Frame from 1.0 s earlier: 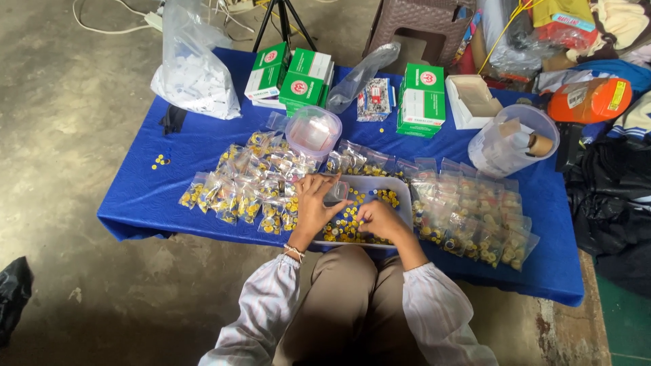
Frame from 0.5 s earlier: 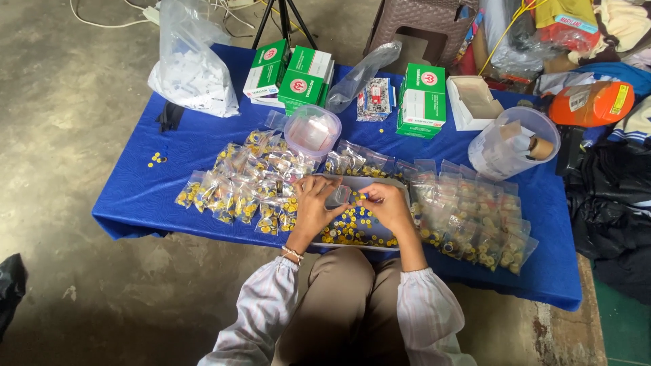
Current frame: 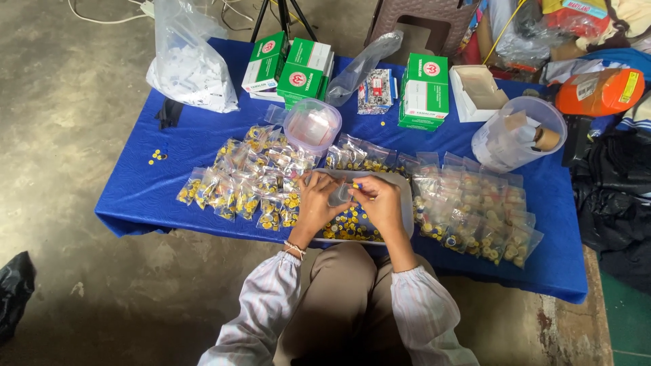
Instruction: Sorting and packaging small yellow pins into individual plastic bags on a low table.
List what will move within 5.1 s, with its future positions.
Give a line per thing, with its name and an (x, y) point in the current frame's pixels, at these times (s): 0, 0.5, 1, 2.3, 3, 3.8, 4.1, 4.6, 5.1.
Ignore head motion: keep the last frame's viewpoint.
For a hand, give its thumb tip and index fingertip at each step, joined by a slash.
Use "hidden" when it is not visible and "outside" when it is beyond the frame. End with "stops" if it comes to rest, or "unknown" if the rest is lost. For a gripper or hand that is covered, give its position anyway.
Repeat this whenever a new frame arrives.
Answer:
small yellow pin: hidden hidden hidden hidden hidden hidden (358, 204) (370, 185) (355, 191)
left hand: (350, 199)/(343, 181) (350, 202)/(341, 189) (350, 204)/(342, 188) (351, 197)/(336, 177) (348, 194)/(334, 172) (348, 195)/(334, 170) (348, 195)/(335, 170) (351, 200)/(341, 179) (352, 202)/(341, 186)
right hand: (352, 191)/(353, 179) (348, 193)/(349, 187) (349, 192)/(351, 188) (364, 186)/(366, 179) (336, 233)/(344, 225) (347, 229)/(345, 225) (354, 211)/(352, 205) (364, 183)/(367, 175) (352, 194)/(351, 186)

